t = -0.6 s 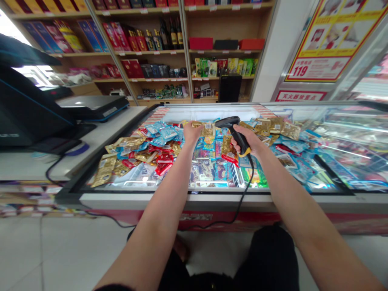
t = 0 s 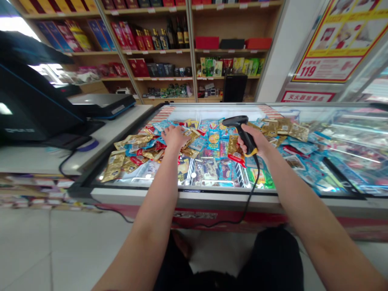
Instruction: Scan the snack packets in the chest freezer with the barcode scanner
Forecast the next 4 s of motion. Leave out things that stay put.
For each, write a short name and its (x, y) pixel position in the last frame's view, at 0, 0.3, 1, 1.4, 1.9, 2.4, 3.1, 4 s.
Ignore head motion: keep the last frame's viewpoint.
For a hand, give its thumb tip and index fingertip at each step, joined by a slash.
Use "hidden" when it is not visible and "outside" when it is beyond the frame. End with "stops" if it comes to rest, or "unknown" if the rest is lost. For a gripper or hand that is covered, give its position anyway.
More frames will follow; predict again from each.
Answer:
black and yellow barcode scanner: (241, 130) (243, 129) (250, 125) (249, 126) (241, 131) (238, 134) stops
gold snack packet: (233, 145) (233, 145) (236, 143) (227, 136) (218, 131) (214, 131) stops
left hand: (188, 138)/(183, 131) (193, 133)/(189, 127) (242, 150)/(230, 140) (227, 143)/(218, 136) (213, 130)/(213, 131) (212, 128)/(211, 127) stops
right hand: (240, 124)/(236, 132) (242, 123)/(238, 131) (251, 115)/(243, 125) (249, 118)/(242, 126) (240, 125)/(236, 133) (238, 130)/(235, 138) stops

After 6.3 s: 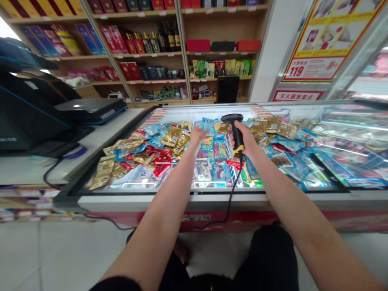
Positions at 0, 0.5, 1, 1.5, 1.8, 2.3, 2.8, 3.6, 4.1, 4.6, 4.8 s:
black and yellow barcode scanner: (235, 129) (229, 133) (228, 133) (228, 133) (228, 133) (228, 133) (235, 129) (242, 125) (247, 123) (246, 124) (242, 126)
blue snack packet: (208, 127) (205, 126) (204, 125) (203, 124) (202, 123) (202, 123) (191, 122) hidden hidden hidden hidden
gold snack packet: (224, 129) (224, 129) (224, 129) (224, 129) (224, 129) (224, 129) (224, 129) (224, 129) (228, 125) (221, 126) (216, 127)
left hand: (208, 130)/(201, 131) (205, 129)/(199, 131) (204, 129)/(198, 130) (203, 128)/(197, 130) (202, 128)/(197, 129) (203, 128)/(197, 129) (187, 126)/(186, 124) (203, 132)/(203, 128) (228, 129)/(219, 127) (223, 132)/(215, 127) (214, 134)/(211, 127)
right hand: (235, 120)/(230, 129) (228, 126)/(223, 134) (227, 128)/(223, 136) (227, 127)/(223, 135) (227, 127)/(222, 135) (227, 125)/(223, 135) (236, 120)/(230, 129) (245, 114)/(238, 126) (250, 113)/(242, 122) (247, 114)/(241, 123) (243, 115)/(238, 125)

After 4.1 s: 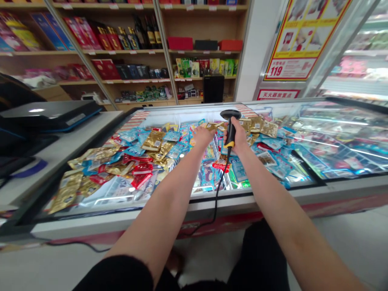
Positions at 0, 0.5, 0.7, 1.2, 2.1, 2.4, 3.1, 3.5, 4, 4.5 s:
black and yellow barcode scanner: (231, 124) (230, 126) (226, 128) (218, 132) (216, 134) (216, 134) (219, 132) (221, 130) (233, 122) (249, 118)
gold snack packet: (212, 127) (205, 128) (200, 130) (192, 132) (190, 131) (190, 131) (171, 124) (160, 137) stops
gold snack packet: hidden hidden hidden hidden hidden hidden hidden hidden (222, 129) (232, 130)
left hand: (214, 130)/(205, 129) (209, 134)/(201, 128) (199, 136)/(196, 129) (188, 136)/(187, 131) (186, 134)/(186, 128) (185, 134)/(186, 129) (166, 128)/(164, 119) (169, 137)/(168, 133) (189, 132)/(189, 128) (239, 138)/(236, 127)
right hand: (233, 114)/(226, 123) (230, 115)/(225, 125) (227, 117)/(222, 127) (217, 125)/(212, 134) (215, 127)/(212, 136) (214, 126)/(212, 136) (217, 124)/(214, 134) (220, 123)/(215, 131) (236, 111)/(227, 121) (255, 107)/(242, 115)

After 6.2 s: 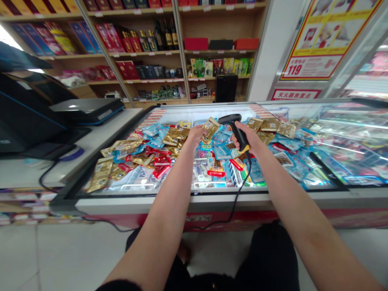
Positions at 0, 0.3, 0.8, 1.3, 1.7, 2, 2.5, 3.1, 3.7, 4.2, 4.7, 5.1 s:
black and yellow barcode scanner: (235, 129) (235, 129) (235, 129) (235, 129) (235, 129) (235, 129) (235, 129) (236, 129) (243, 125) (243, 126) (239, 126) (236, 127)
gold snack packet: (210, 129) (210, 129) (207, 129) (206, 127) (204, 126) (204, 126) (199, 126) (173, 132) stops
blue snack packet: hidden hidden hidden hidden hidden hidden hidden (221, 137) (221, 137) (223, 135) (207, 129) (213, 127)
left hand: (208, 134)/(209, 129) (208, 132)/(204, 128) (208, 129)/(205, 127) (209, 128)/(205, 126) (205, 129)/(202, 124) (205, 128)/(202, 124) (199, 126)/(196, 121) (175, 134)/(175, 131) (210, 131)/(205, 130) (226, 141)/(215, 133) (205, 132)/(205, 128) (210, 131)/(207, 129)
right hand: (235, 121)/(230, 130) (234, 121)/(230, 131) (234, 122)/(230, 131) (234, 122)/(231, 132) (235, 122)/(231, 132) (234, 123)/(230, 133) (234, 122)/(230, 131) (235, 121)/(231, 130) (242, 118)/(236, 126) (242, 117)/(237, 126) (238, 119)/(233, 128) (237, 119)/(230, 127)

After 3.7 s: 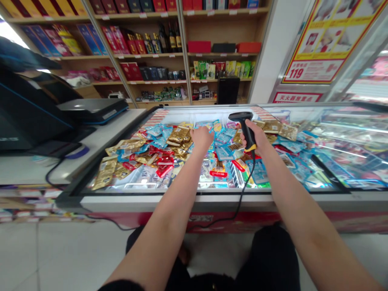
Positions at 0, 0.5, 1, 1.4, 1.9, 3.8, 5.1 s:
black and yellow barcode scanner: (246, 127) (245, 127) (241, 128) (239, 128) (236, 130) (238, 130) (246, 127)
blue snack packet: (224, 137) (226, 136) (209, 130) (215, 128) (216, 127) (182, 126) (174, 132)
left hand: (213, 132)/(208, 131) (228, 142)/(217, 134) (208, 133)/(207, 129) (212, 132)/(209, 130) (213, 132)/(210, 131) (179, 127)/(176, 121) (231, 138)/(220, 130)
right hand: (245, 119)/(238, 127) (245, 119)/(239, 127) (241, 120)/(236, 129) (240, 120)/(232, 129) (237, 120)/(231, 131) (238, 121)/(232, 130) (246, 118)/(240, 125)

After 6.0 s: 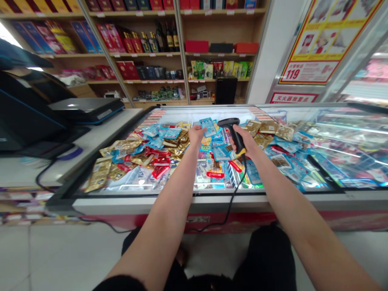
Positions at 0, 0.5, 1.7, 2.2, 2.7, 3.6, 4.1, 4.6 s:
blue snack packet: (208, 127) (204, 125) (204, 125) (204, 126) (205, 125) (154, 133) stops
left hand: (207, 129)/(203, 128) (204, 128)/(201, 126) (203, 129)/(201, 126) (203, 128)/(201, 125) (202, 127)/(200, 122) (169, 133)/(166, 127) (226, 169)/(224, 144) (236, 155)/(228, 139)

